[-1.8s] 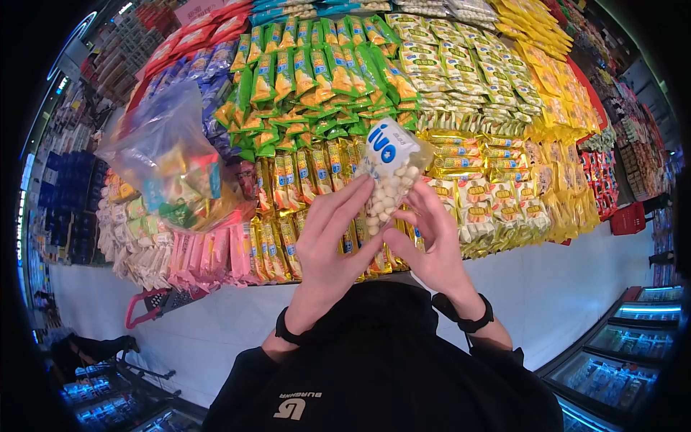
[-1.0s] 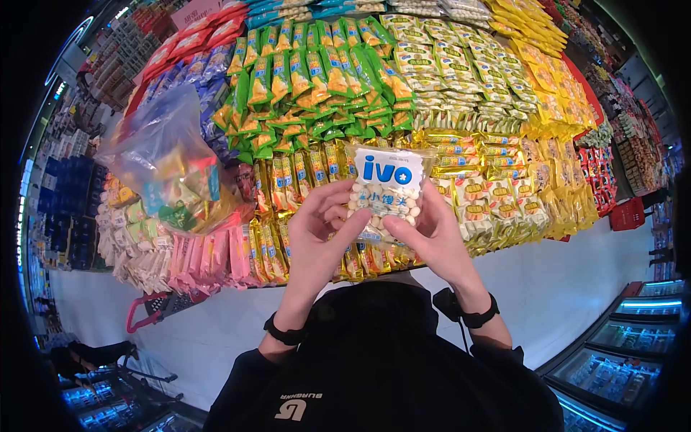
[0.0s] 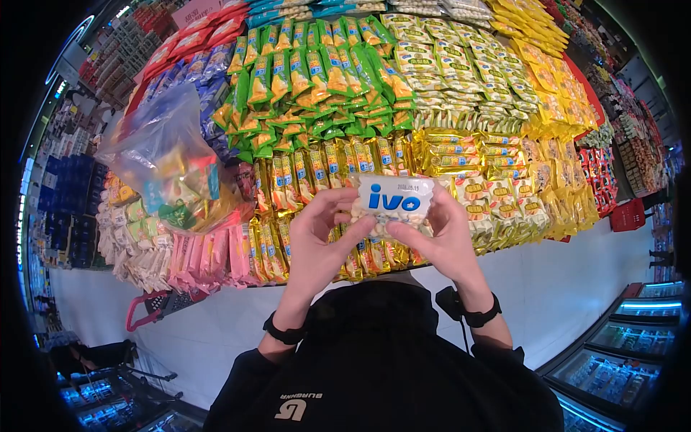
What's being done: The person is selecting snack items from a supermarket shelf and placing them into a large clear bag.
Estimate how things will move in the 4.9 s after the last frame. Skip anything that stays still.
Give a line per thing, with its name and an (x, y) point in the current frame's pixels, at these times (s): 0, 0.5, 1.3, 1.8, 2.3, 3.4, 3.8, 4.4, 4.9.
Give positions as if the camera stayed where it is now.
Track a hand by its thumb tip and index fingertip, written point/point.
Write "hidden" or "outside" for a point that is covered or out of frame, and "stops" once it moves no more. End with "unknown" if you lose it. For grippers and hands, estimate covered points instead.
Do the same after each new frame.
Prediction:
clear and white ivo mini-biscuit packet: (393, 210) (376, 202) (385, 204) (377, 212) (379, 214) (386, 220) (438, 247) (466, 278) (444, 281)
left hand: (368, 223)/(359, 196) (357, 211)/(342, 177) (332, 202)/(358, 218) (326, 197)/(354, 196) (365, 223)/(333, 166) (374, 233)/(371, 209) (433, 260)/(425, 233) (461, 271)/(454, 266) (437, 289)/(426, 265)
right hand: (391, 226)/(400, 192) (414, 206)/(417, 164) (386, 224)/(400, 193) (385, 231)/(390, 195) (419, 214)/(392, 201) (393, 234)/(401, 201) (433, 270)/(443, 240) (465, 296)/(465, 264) (466, 279)/(487, 251)

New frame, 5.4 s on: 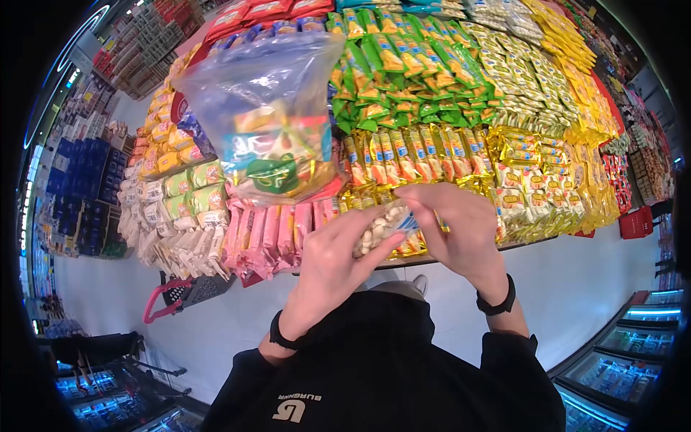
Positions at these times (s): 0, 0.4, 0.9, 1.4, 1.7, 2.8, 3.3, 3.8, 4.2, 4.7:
clear and white ivo mini-biscuit packet: (385, 228) (342, 220) (328, 195) (322, 166) (222, 32) (246, 141) (247, 131) (212, 121) (203, 116) (241, 133)
large clear zip bag of snacks: (270, 121) (270, 121) (270, 121) (270, 121) (270, 121) (267, 134) (269, 128) (250, 112) (237, 115) (256, 126)
left hand: (394, 237)/(382, 210) (345, 228)/(330, 205) (321, 204)/(319, 189) (279, 222)/(273, 215) (193, 154)/(188, 136) (207, 75)/(201, 68) (196, 103)/(185, 88) (134, 90)/(139, 80) (107, 87)/(111, 70) (156, 92)/(159, 85)
right hand: (410, 206)/(411, 198) (365, 180)/(373, 147) (324, 221)/(340, 194) (323, 186)/(340, 146) (261, 24)/outside (245, 113)/(257, 94) (292, 87)/(315, 69) (311, 32)/(321, 28) outside (317, 48)/(322, 36)

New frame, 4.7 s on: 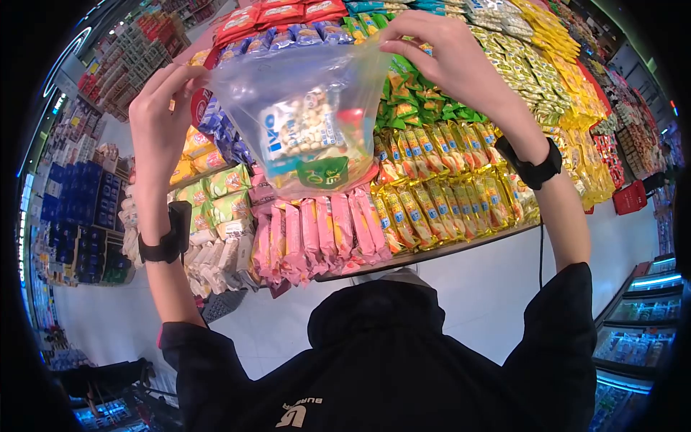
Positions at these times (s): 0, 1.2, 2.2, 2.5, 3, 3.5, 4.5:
clear and white ivo mini-biscuit packet: (301, 125) (302, 127) (305, 125) (334, 118) hidden hidden hidden
left hand: (194, 80)/(199, 71) (213, 99)/(192, 82) (294, 173)/(250, 140) (365, 188)/(361, 166) (537, 196)/(539, 178) (539, 191)/(538, 167) (537, 188)/(537, 164)
right hand: (385, 46)/(386, 36) (391, 60)/(409, 27) (364, 169)/(372, 110) (445, 199)/(439, 152) (542, 200)/(544, 186) (554, 203)/(556, 186) (544, 199)/(548, 184)

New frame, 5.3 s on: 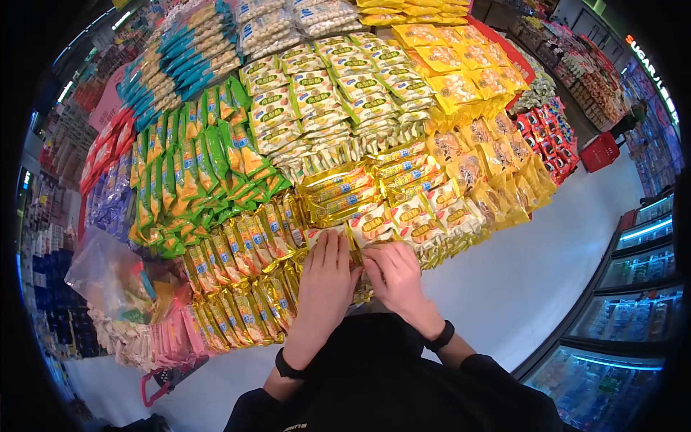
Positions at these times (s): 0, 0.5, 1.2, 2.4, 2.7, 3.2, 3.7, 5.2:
yellow mini-biscuit packet: (490, 82) (490, 82) (483, 83) (443, 221) (445, 233) (429, 225) (437, 196) (438, 206)
left hand: (355, 270)/(343, 238) (419, 242)/(413, 204) (447, 247)/(436, 221) (464, 216)/(455, 207) (456, 227)/(454, 224) (441, 223)/(440, 217) (441, 216)/(429, 197) (448, 221)/(433, 207)
right hand: (366, 262)/(368, 254) (453, 244)/(449, 223) (496, 95)/(490, 72) (492, 172)/(487, 152) (468, 104)/(460, 91) (489, 211)/(479, 187) (460, 209)/(447, 187) (468, 194)/(454, 200)

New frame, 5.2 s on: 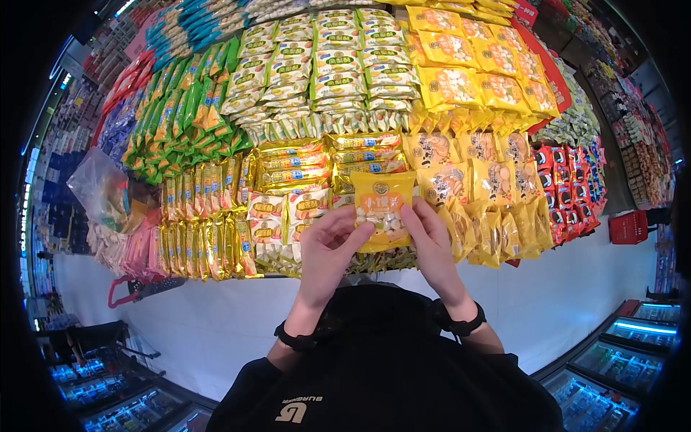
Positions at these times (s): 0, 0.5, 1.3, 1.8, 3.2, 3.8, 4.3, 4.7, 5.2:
yellow mini-biscuit packet: (382, 210) (381, 208) (380, 214) (376, 216) (358, 227) (363, 230) (366, 212) (369, 203) (370, 203)
left hand: (369, 229)/(362, 209) (368, 227)/(362, 207) (368, 222)/(368, 223) (359, 222)/(362, 227) (361, 226)/(359, 210) (361, 227)/(359, 211) (361, 222)/(357, 212) (371, 232)/(367, 214) (371, 232)/(370, 218)
right hand: (404, 207)/(390, 209) (401, 206)/(388, 206) (399, 214)/(386, 210) (395, 217)/(384, 208) (371, 236)/(377, 206) (377, 228)/(376, 219) (384, 227)/(386, 202) (390, 224)/(395, 198) (386, 230)/(391, 203)

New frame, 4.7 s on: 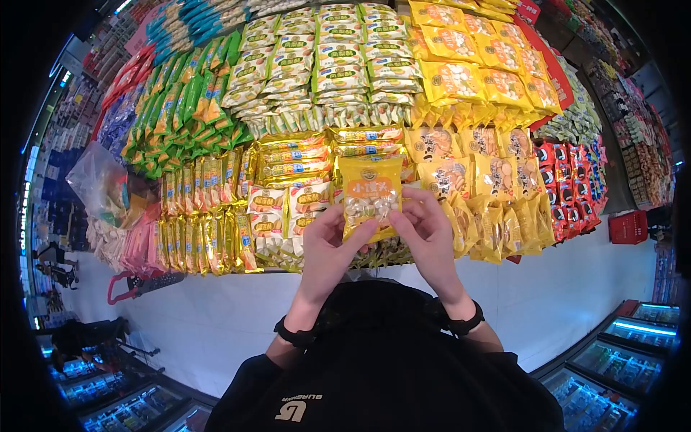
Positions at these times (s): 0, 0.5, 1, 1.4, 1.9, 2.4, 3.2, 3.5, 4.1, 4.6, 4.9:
yellow mini-biscuit packet: (371, 197) (372, 197) (372, 196) (367, 204) (363, 209) (362, 215) (364, 187) (382, 198) (360, 216) (360, 214) (364, 209)
left hand: (373, 225)/(369, 207) (373, 225)/(372, 212) (365, 219)/(367, 212) (370, 225)/(370, 211) (364, 231)/(367, 213) (357, 223)/(362, 211) (362, 215)/(357, 200) (368, 221)/(367, 210) (364, 223)/(358, 203) stops
right hand: (392, 218)/(397, 192) (388, 223)/(394, 196) (389, 221)/(389, 213) (385, 226)/(386, 220) (380, 225)/(380, 218) (376, 224)/(374, 211) (371, 237)/(384, 192) (387, 220)/(400, 189) (378, 226)/(379, 196) (366, 233)/(376, 196) (371, 227)/(384, 190)

